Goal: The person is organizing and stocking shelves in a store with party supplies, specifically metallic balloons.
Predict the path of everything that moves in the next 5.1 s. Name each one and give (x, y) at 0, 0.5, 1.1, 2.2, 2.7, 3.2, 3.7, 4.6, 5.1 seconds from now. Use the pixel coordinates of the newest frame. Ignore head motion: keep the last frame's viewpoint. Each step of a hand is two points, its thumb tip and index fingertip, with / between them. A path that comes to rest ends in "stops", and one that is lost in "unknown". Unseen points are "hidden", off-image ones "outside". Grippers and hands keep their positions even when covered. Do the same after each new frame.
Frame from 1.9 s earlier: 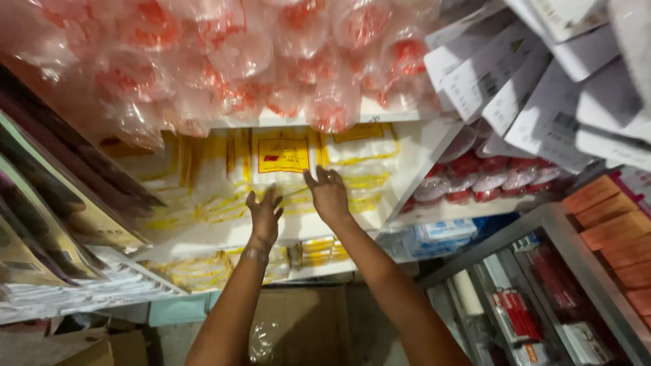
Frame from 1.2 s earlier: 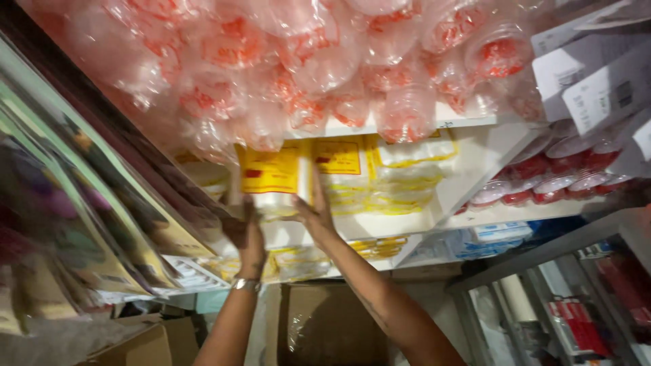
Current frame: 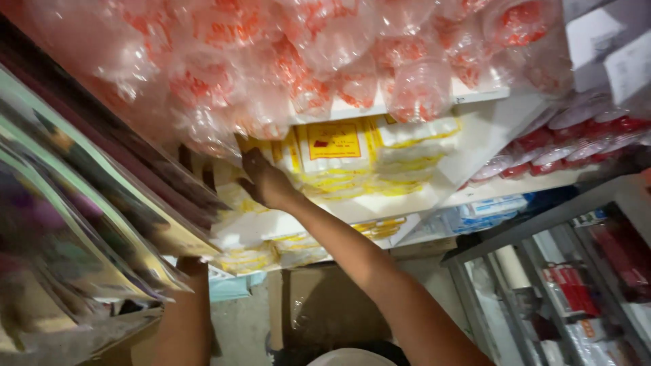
yellow-labelled pack of white candles: (417, 132) (417, 132) (417, 132) (345, 146) (352, 128) (313, 135) stops
left hand: (247, 183)/(221, 164) (315, 198)/(304, 168) (315, 187)/(311, 161) (317, 188)/(300, 164) (316, 151)/(315, 155) (298, 154)/(300, 172) (296, 145)/(282, 156) (344, 157)/(349, 127) (358, 156)/(351, 127)
right hand: (238, 181)/(243, 145) (335, 179)/(322, 161) (334, 185)/(323, 172) (375, 161)/(372, 131) (370, 151)/(365, 137) (338, 155)/(337, 156) (334, 149)/(330, 149) (368, 156)/(374, 121) (380, 140)/(381, 130)

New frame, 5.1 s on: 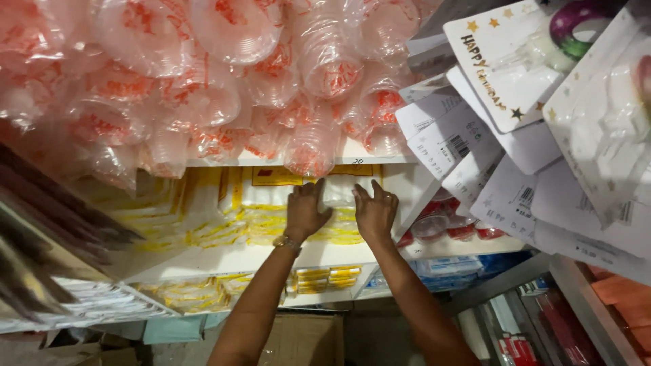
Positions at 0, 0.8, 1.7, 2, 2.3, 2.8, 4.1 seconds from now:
yellow-labelled pack of white candles: (349, 182) (349, 182) (334, 188) (316, 192) (221, 193) (205, 187) (238, 175)
left hand: (329, 210)/(324, 178) (195, 201)/(179, 186) (203, 206)/(203, 198) (201, 217)/(196, 201) (228, 237)/(198, 199) (223, 214)/(193, 195) outside
right hand: (354, 195)/(356, 184) (350, 204)/(350, 174) (354, 201)/(350, 182) (338, 195)/(332, 178) (248, 202)/(243, 184) (235, 206)/(226, 186) (256, 229)/(238, 191)

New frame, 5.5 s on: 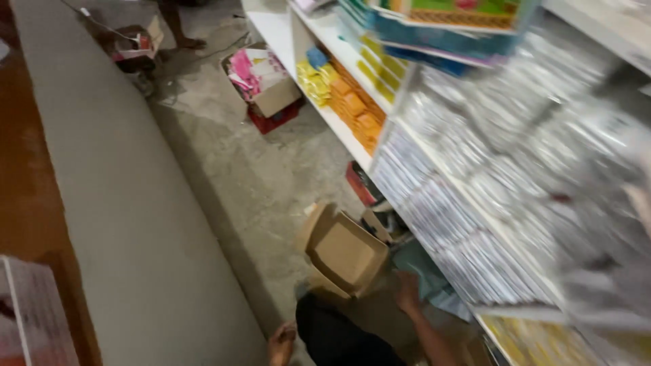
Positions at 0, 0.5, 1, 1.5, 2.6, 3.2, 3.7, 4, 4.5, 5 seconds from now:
number 3 metallic balloon packet: hidden hidden hidden hidden hidden hidden hidden (270, 38) (261, 26) (264, 39)
left hand: (275, 345)/(278, 339) (207, 200)/(208, 204) unknown
right hand: (388, 283)/(395, 266) (316, 214)/(319, 201) (258, 83)/(267, 75) (261, 47)/(272, 37) outside (297, 21)/(309, 13) (277, 74)/(282, 72) (275, 79)/(278, 80) (254, 55)/(264, 49) (276, 75)/(287, 73)

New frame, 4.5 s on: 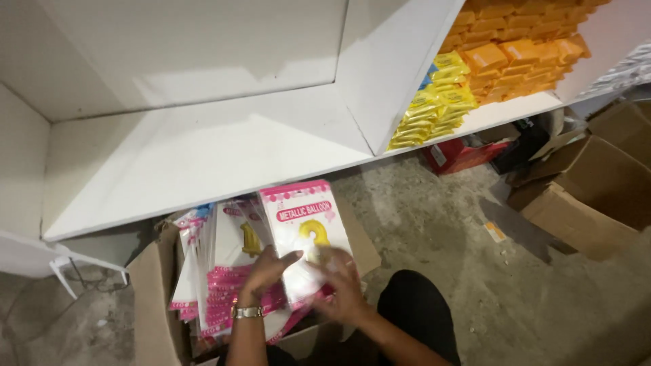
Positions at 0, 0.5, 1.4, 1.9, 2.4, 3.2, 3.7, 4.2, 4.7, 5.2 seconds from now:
number 3 metallic balloon packet: (307, 240) (319, 249) (335, 143) (326, 129) (327, 106) (323, 116) (323, 116) (323, 116) hidden hidden
number 3 metallic balloon packet: hidden (272, 242) (296, 228) (296, 228) (296, 228) (292, 224) (293, 238) (320, 164) (322, 118) (322, 113)
left hand: (301, 250)/(300, 248) (291, 260)/(256, 240) (302, 200)/(302, 173) (301, 210)/(292, 161) (305, 211)/(293, 160) (308, 251)/(290, 201) (296, 274)/(305, 248) (309, 206)/(313, 185) (310, 163)/(315, 145) (313, 159)/(309, 136)
right hand: (304, 296)/(310, 263) (342, 258)/(351, 232) (333, 181)/(330, 159) (316, 167)/(302, 147) (309, 156)/(309, 123) (313, 252)/(303, 218) (330, 265)/(310, 248) (350, 198)/(333, 175) (344, 150)/(333, 128) (343, 150)/(333, 132)

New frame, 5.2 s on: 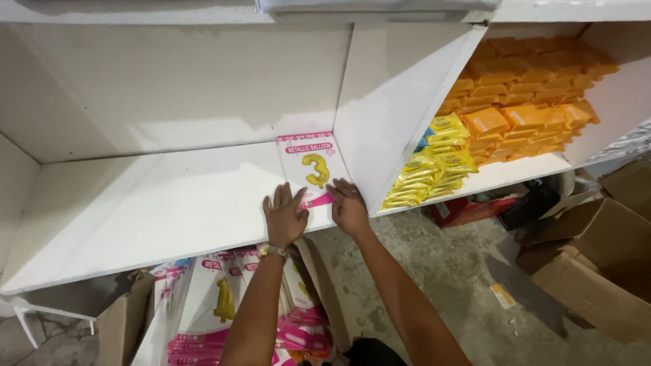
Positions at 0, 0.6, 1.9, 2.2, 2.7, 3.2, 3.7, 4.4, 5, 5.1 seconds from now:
number 3 metallic balloon packet: hidden hidden (275, 293) (268, 310) (295, 282) (317, 196) (320, 177) (324, 158) (323, 165) (323, 165)
left hand: (307, 211)/(303, 188) (308, 213)/(303, 187) (296, 300)/(299, 275) (284, 305)/(294, 283) (289, 289)/(296, 275) (304, 230)/(301, 206) (315, 211)/(296, 181) (314, 199)/(295, 168) (297, 280)/(295, 252) (293, 289)/(289, 265)
right hand: (338, 203)/(327, 185) (328, 205)/(328, 187) (313, 293)/(310, 280) (310, 319)/(294, 296) (322, 294)/(306, 284) (331, 226)/(315, 199) (333, 221)/(316, 186) (338, 193)/(327, 182) (341, 201)/(338, 187) (336, 215)/(338, 199)

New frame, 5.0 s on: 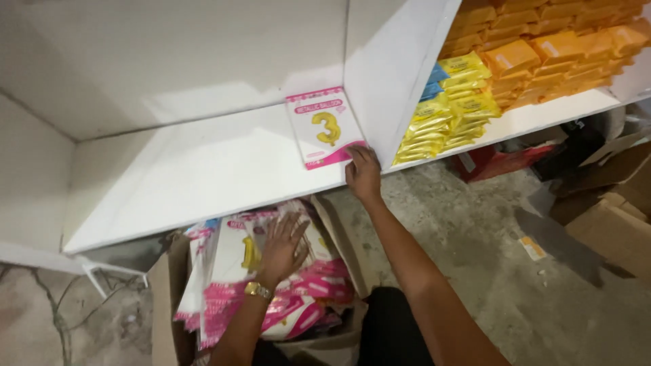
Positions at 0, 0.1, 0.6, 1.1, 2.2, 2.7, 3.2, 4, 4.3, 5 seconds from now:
number 3 metallic balloon packet: hidden hidden hidden (310, 236) (342, 241) (329, 157) (329, 130) (323, 118) stops
left hand: (308, 242)/(305, 216) (305, 251)/(301, 228) (303, 259)/(305, 237) (318, 257)/(317, 253) (334, 290)/(333, 291) (317, 198)/(301, 171) (327, 170)/(313, 144) (327, 155)/(311, 132) (326, 154)/(310, 131) (317, 185)/(300, 154)
right hand: (350, 163)/(346, 149) (345, 178)/(345, 162) (322, 265)/(328, 241) (324, 262)/(320, 249) (337, 276)/(352, 247) (356, 191)/(336, 164) (355, 170)/(332, 134) (350, 152)/(329, 120) (345, 150)/(331, 121) (342, 201)/(341, 177)

